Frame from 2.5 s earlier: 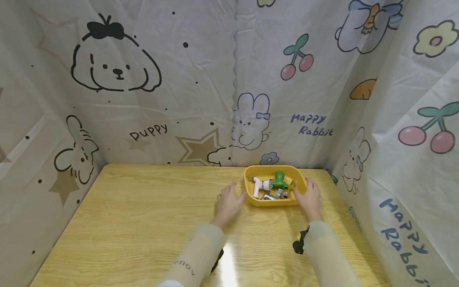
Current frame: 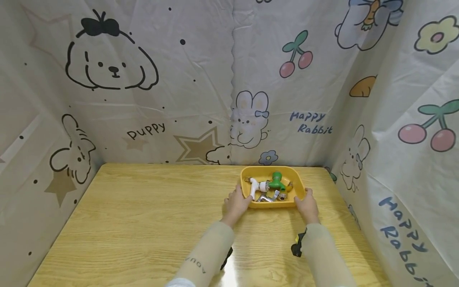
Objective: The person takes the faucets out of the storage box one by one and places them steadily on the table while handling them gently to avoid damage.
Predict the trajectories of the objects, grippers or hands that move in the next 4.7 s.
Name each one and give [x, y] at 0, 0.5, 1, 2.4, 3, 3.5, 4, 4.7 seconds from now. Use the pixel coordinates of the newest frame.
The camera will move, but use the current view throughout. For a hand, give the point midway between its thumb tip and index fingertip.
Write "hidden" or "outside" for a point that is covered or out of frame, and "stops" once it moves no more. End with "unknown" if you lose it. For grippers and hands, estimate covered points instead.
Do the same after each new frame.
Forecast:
yellow plastic storage box: [273, 187] [269, 190] [264, 192] [255, 200] [253, 204] [253, 206] stops
white faucet: [255, 186] [251, 189] [248, 191] [238, 199] [235, 202] stops
green faucet: [276, 183] [272, 186] [269, 188] [260, 195] [258, 199] [258, 201] stops
silver chrome faucet: [268, 199] [264, 202] [260, 205] [250, 213] [248, 217] [248, 220] stops
left hand: [241, 188] [237, 191] [233, 194] [221, 201] [220, 208] stops
right hand: [294, 191] [292, 194] [288, 198] [280, 206] [278, 208] [278, 212] [278, 212] [276, 197]

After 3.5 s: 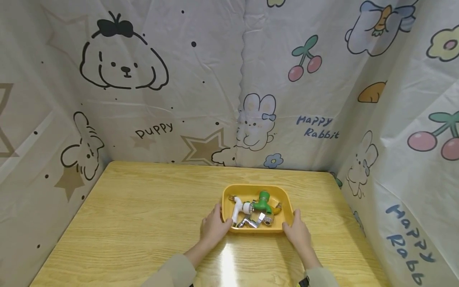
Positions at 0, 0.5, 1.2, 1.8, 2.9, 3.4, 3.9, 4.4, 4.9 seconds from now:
left hand: [223, 211] [222, 211] [222, 211] [221, 210] [245, 196] [244, 200] stops
right hand: [282, 215] [282, 216] [280, 201] stops

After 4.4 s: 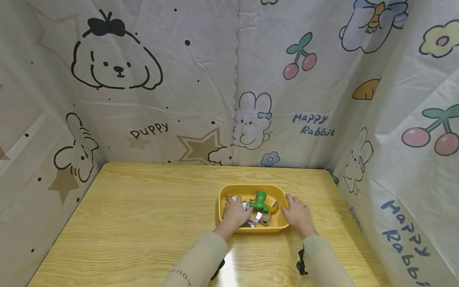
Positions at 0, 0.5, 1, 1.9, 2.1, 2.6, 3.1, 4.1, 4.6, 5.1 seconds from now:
white faucet: [240, 204] [240, 201] [245, 195] [226, 171] [219, 171] [207, 177] [204, 184] [204, 189] stops
left hand: [241, 200] [241, 198] [247, 193] [228, 171] [221, 171] [210, 176] [207, 183] [206, 189] [206, 189] [208, 185]

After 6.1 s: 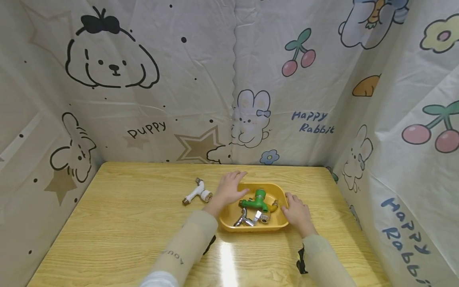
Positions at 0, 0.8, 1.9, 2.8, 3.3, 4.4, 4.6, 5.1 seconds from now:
green faucet: [257, 203] [257, 203] [260, 201] [261, 201] [260, 201] [258, 198] [258, 196] [255, 190]
left hand: [243, 179] [255, 194] [260, 198] [260, 195] [259, 197] [257, 195] [257, 194] [255, 187]

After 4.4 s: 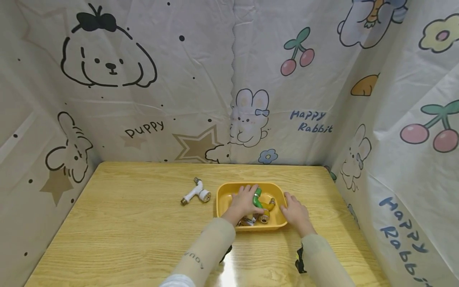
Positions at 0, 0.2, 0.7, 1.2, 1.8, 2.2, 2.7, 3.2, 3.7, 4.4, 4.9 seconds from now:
green faucet: [257, 198] [257, 196] [254, 189] [241, 180] [216, 173] [198, 173] [182, 178] [170, 184] [168, 187] stops
left hand: [256, 195] [256, 194] [254, 187] [241, 177] [217, 171] [200, 171] [184, 175] [172, 180] [170, 183] stops

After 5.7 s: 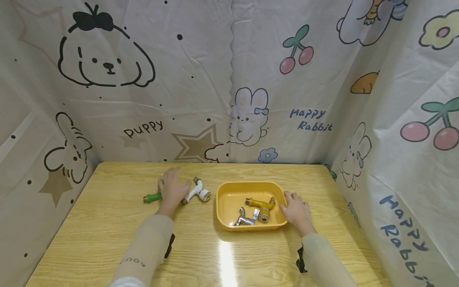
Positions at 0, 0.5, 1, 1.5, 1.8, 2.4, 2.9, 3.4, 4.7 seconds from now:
silver chrome faucet: [247, 219] [247, 219] [247, 219] [247, 219] [247, 219] [255, 215] [255, 216] [255, 215] [252, 210]
left hand: [182, 173] [208, 172] [233, 182] [243, 195] [246, 204] [247, 209] [246, 211] [246, 211] [245, 204]

